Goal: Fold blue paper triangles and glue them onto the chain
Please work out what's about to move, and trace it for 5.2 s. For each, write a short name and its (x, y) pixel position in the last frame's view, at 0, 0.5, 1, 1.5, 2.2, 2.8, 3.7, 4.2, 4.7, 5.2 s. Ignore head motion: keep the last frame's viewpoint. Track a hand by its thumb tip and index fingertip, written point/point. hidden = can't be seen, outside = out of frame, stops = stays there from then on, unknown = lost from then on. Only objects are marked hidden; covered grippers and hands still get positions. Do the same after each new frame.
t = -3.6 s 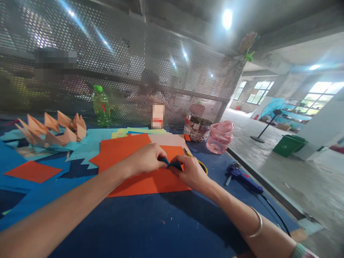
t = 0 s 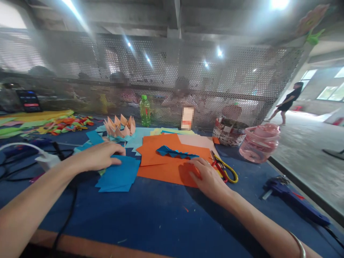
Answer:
small blue paper square: hidden (177, 167) (177, 161) (181, 163) (182, 162) (184, 159) (184, 166) stops
right hand: (192, 172)/(186, 164) (188, 165)/(188, 172) (195, 168)/(191, 154) (187, 168)/(189, 173) (188, 166)/(198, 171) (188, 164)/(196, 171) (189, 164)/(197, 169) (189, 163)/(191, 165) (189, 164)/(192, 168) (189, 164)/(191, 168)

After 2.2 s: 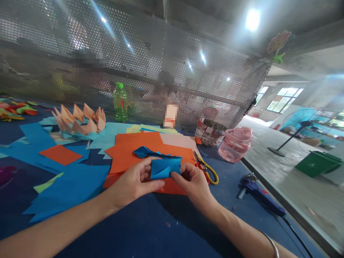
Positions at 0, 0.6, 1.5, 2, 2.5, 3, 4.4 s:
small blue paper square: (165, 168) (168, 165) (166, 173) stops
left hand: (167, 181)/(167, 163) (164, 172)/(158, 175) (162, 171)/(154, 170) (162, 171)/(154, 160) (163, 170)/(156, 162) (168, 175)/(162, 190) (167, 178)/(161, 190)
right hand: (171, 173)/(182, 178) (172, 171)/(181, 178) (173, 171)/(181, 176) (173, 170)/(174, 171) (173, 170)/(175, 174) stops

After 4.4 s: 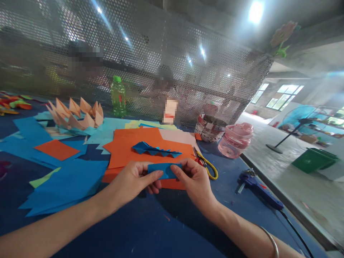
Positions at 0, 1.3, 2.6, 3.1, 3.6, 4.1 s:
small blue paper square: (164, 171) (160, 163) (164, 167) (167, 173) (164, 180) (166, 177)
left hand: (166, 173)/(160, 185) (162, 171)/(153, 178) (162, 172)/(145, 176) (162, 176)/(149, 183) (165, 169)/(161, 177) (164, 169)/(157, 177)
right hand: (171, 167)/(174, 170) (171, 168)/(177, 158) (169, 171)/(175, 160) (167, 174)/(170, 166) (168, 175)/(167, 177) (172, 170)/(166, 172)

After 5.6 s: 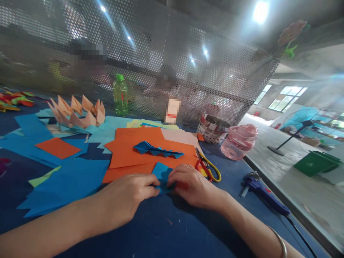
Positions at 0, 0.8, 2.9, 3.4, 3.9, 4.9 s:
left hand: (142, 192)/(161, 197) (141, 191)/(162, 196) (142, 194)/(167, 195) (143, 193)/(166, 195) (144, 191)/(164, 197) (152, 183)/(154, 191)
right hand: (176, 189)/(168, 190) (167, 183)/(172, 186) (167, 182)/(174, 185) (171, 182)/(173, 177) (169, 185)/(172, 176) (175, 184)/(163, 193)

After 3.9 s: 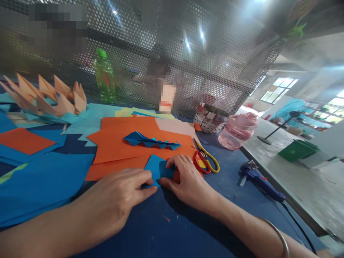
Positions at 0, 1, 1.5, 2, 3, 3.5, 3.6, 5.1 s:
left hand: (135, 189)/(159, 193) (144, 179)/(147, 187) (153, 174)/(152, 183) (154, 176)/(152, 184) (152, 176)/(152, 183) (153, 177)/(153, 175) (154, 177)/(150, 173) (127, 197)/(154, 194)
right hand: (164, 179)/(168, 169) (171, 179)/(157, 189) (175, 188)/(157, 201) (174, 189)/(157, 203) (173, 191)/(151, 200) (170, 192)/(153, 201) (170, 192)/(153, 201) (171, 180)/(156, 181)

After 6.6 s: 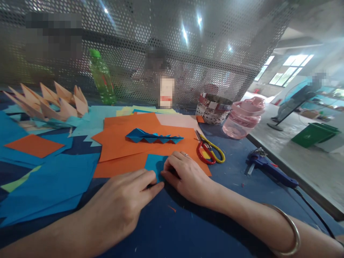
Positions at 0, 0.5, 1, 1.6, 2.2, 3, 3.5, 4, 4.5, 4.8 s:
small blue paper square: (156, 166) (158, 165) (159, 167) (161, 168) (162, 166) (163, 166) (161, 169) (162, 170) (166, 171) (167, 170)
left hand: (140, 192)/(165, 188) (146, 185)/(161, 194) (142, 186)/(163, 194) (142, 186)/(164, 192) (140, 184)/(163, 189) (137, 184)/(160, 180) (137, 185)/(161, 181) (157, 182)/(161, 180) (164, 172)/(159, 179) (164, 171)/(158, 177)
right hand: (164, 172)/(167, 174) (163, 177)/(167, 172) (164, 176)/(170, 167) (170, 159)/(168, 153) (176, 159)/(167, 159) (174, 171)/(169, 173) (165, 183)/(168, 182) (165, 186)/(170, 184) (176, 177)/(175, 177) (173, 179)/(176, 177)

